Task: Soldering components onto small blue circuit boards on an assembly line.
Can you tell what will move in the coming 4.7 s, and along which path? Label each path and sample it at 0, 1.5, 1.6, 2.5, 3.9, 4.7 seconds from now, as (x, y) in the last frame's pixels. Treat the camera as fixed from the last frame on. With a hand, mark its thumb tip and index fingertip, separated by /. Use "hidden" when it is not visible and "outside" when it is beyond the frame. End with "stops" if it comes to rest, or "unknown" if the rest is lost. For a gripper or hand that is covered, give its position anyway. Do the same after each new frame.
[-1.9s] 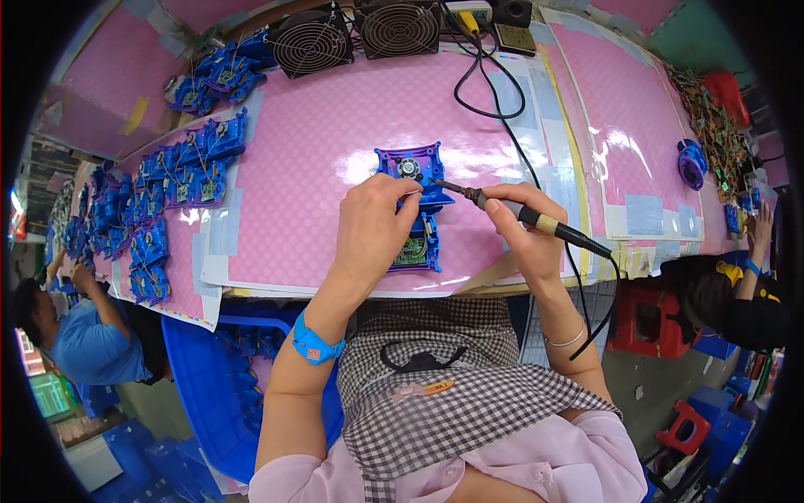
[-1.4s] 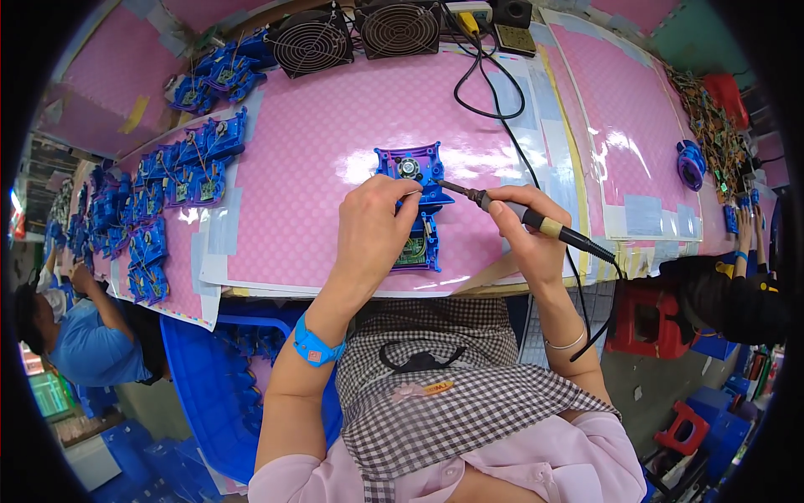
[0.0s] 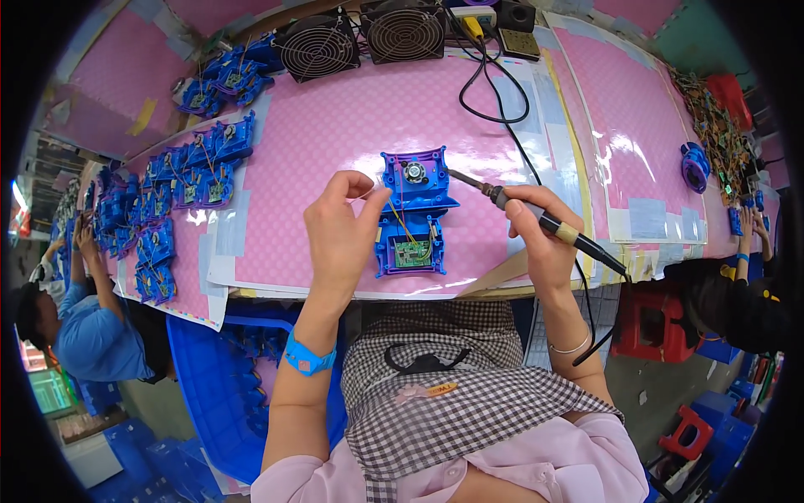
soldering iron: (543, 219) (547, 215) (550, 215) (641, 196) (675, 159) (525, 175)
blue two-part toy housing with circuit board: (413, 211) (413, 211) (413, 211) (221, 248) (183, 254) (183, 254)
blue two-part toy housing with circuit board: (695, 167) (695, 167) (695, 167) (695, 167) (660, 113) (441, 208)
left hand: (378, 189)/(371, 185) (405, 191)/(406, 184) (405, 192)/(406, 184) (228, 269)/(225, 258) (352, 200)/(379, 184) (402, 235)/(377, 243)
right hand: (510, 206)/(508, 191) (513, 202)/(510, 187) (518, 200)/(515, 184) (646, 187)/(632, 170) (672, 137)/(672, 139) (481, 161)/(492, 141)

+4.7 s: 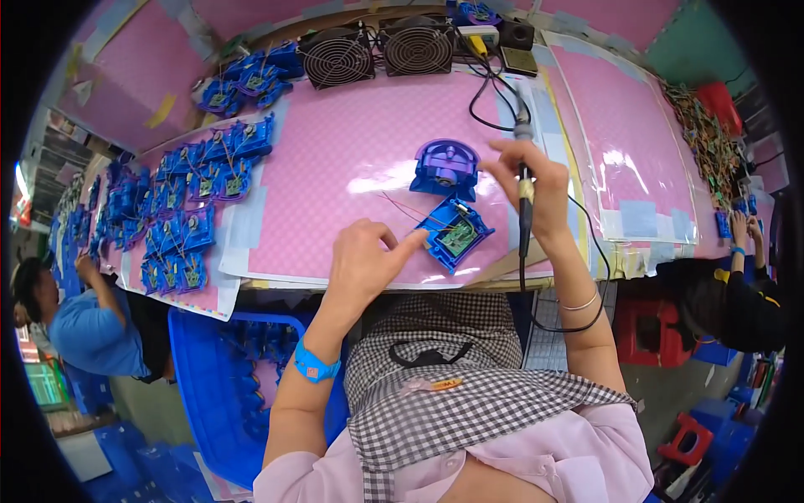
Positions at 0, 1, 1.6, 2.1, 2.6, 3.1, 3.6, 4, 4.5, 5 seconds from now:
soldering iron: (524, 176) (481, 182) (544, 246) (581, 236) (542, 244) (536, 240) (557, 239) (550, 236) (548, 236) (554, 233)
blue two-part toy housing with circuit board: (448, 207) (431, 233) (471, 219) stops
left hand: (412, 232)/(387, 240) (404, 253)/(379, 276) (401, 244)/(372, 261) (353, 207)/(366, 211) (426, 208)/(428, 201) (427, 207)/(430, 200) (440, 210)/(442, 196) (453, 204)/(451, 199) (453, 203)/(452, 195) (427, 194)/(409, 191)
right hand: (485, 165)/(495, 147) (474, 184)/(468, 173) (516, 226)/(526, 225) (571, 237)/(548, 232) (518, 231)/(511, 221) (513, 227)/(506, 217) (533, 225)/(529, 216) (524, 223)/(520, 212) stops

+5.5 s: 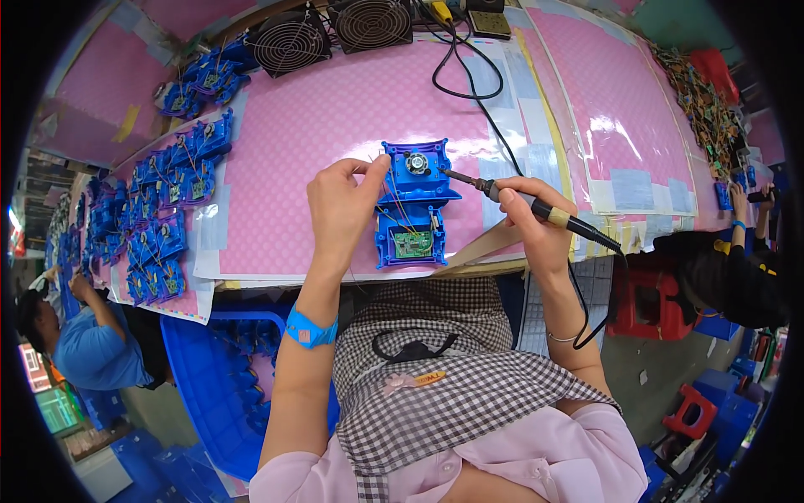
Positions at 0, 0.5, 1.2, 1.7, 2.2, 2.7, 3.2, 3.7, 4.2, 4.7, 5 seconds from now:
soldering iron: (538, 207) (541, 207) (532, 212) (531, 214) (534, 217) (529, 217) (539, 222) (548, 218) (553, 218) (523, 217) (517, 215)
left hand: (375, 158)/(371, 173) (373, 172)/(365, 170) (422, 190)/(417, 185) (423, 187)/(418, 184) (423, 186)/(419, 184) (423, 186)/(419, 185) (423, 187)/(416, 182) (424, 186)/(418, 185) (389, 177)/(388, 173) (400, 180)/(398, 172) (403, 184)/(401, 176)
right hand: (504, 193)/(500, 182) (508, 193)/(504, 181) (500, 199)/(496, 189) (499, 200)/(496, 189) (502, 203)/(500, 191) (496, 204)/(495, 192) (506, 205)/(504, 194) (518, 201)/(515, 187) (522, 199)/(517, 185) (487, 201)/(484, 190) (482, 202)/(477, 189)

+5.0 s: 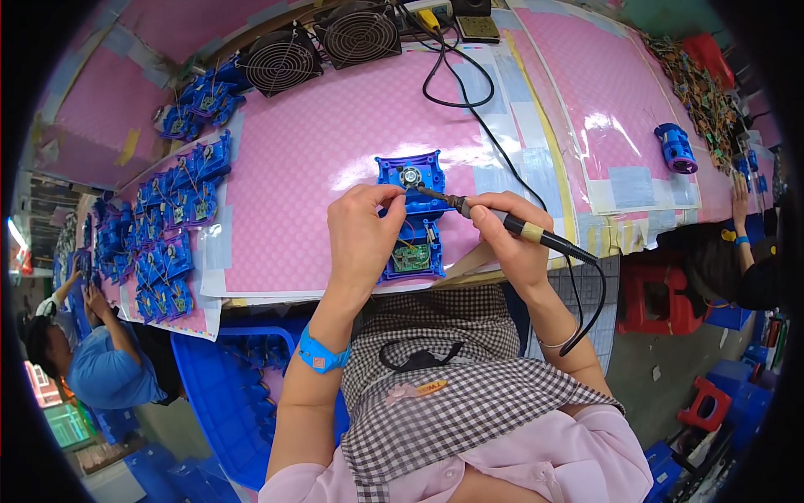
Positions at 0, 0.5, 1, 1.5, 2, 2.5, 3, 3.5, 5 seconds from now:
soldering iron: (513, 223) (533, 219) (488, 230) (248, 273) (355, 239) (614, 204) (632, 188) (657, 197) (487, 90)
blue two-part toy housing with circuit board: (412, 215) (412, 215) (412, 215) (224, 268) (221, 252) (216, 265) (198, 267) (199, 274) (199, 274)
blue two-part toy housing with circuit board: (675, 148) (675, 148) (675, 148) (675, 148) (675, 148) (675, 148) (675, 148) (675, 148) (357, 149)
left hand: (398, 198)/(396, 189) (400, 197)/(400, 189) (347, 192)/(342, 182) (232, 330)/(223, 326) (252, 261)/(227, 251) (239, 274)/(222, 268) (214, 275)/(199, 273) (206, 319)/(197, 320) (299, 231)/(320, 222)
right hand: (476, 212)/(471, 199) (503, 204)/(497, 190) (449, 253)/(465, 225) (248, 301)/(247, 270) (309, 243)/(334, 236) (584, 171)/(592, 189) (609, 166)/(614, 182) (653, 162)/(663, 175) (445, 73)/(467, 69)

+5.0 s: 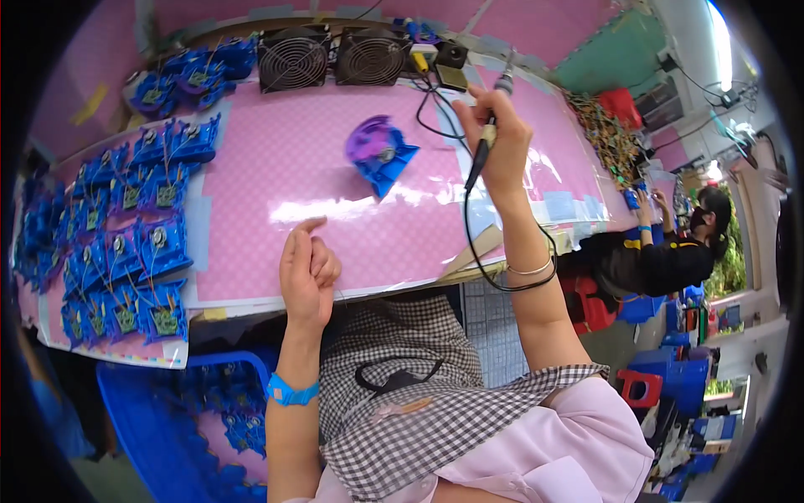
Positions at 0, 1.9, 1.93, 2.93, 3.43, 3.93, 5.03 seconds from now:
soldering iron: (490, 126) (400, 200) (407, 201) (471, 229) (472, 228) (491, 216) (482, 216)
blue two-part toy housing with circuit board: (381, 155) (360, 232) (362, 233) (414, 209) stops
left hand: (301, 232)/(325, 224) (344, 276)/(327, 292) (344, 277)/(327, 293) (362, 220)/(367, 214) (359, 219)/(365, 211) (375, 217)/(379, 210) (382, 212)/(382, 206)
right hand: (460, 109)/(479, 109) (386, 210)/(394, 199) (392, 211)/(400, 201) (447, 223)/(439, 211) (444, 222)/(437, 211) (465, 209)/(459, 200) (456, 209)/(449, 200)

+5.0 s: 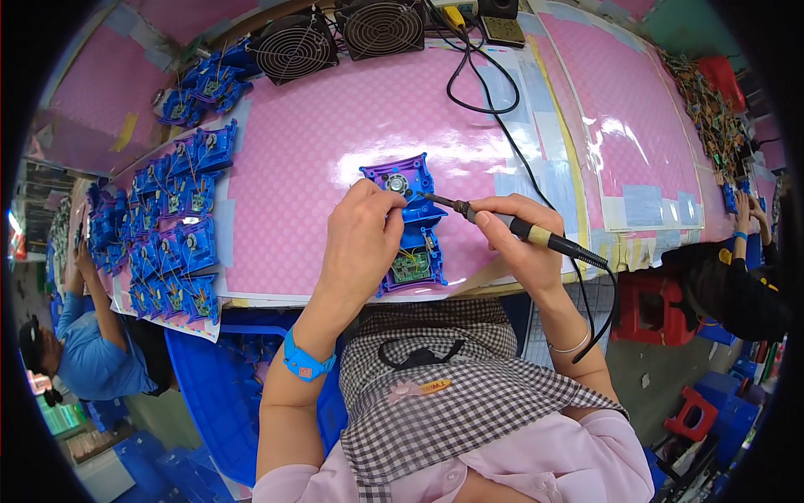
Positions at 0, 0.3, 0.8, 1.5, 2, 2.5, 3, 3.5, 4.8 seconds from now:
soldering iron: (518, 228) (529, 226) (520, 225) (523, 224) (527, 224) (530, 227) (532, 230) (553, 152) (515, 143)
left hand: (396, 211)/(398, 204) (353, 212)/(343, 198) (383, 208)/(378, 201) (406, 209)/(401, 203) (409, 208)/(404, 203) (410, 208)/(403, 204) (408, 208)/(403, 204) (352, 205)/(350, 202) (320, 251)/(318, 231)

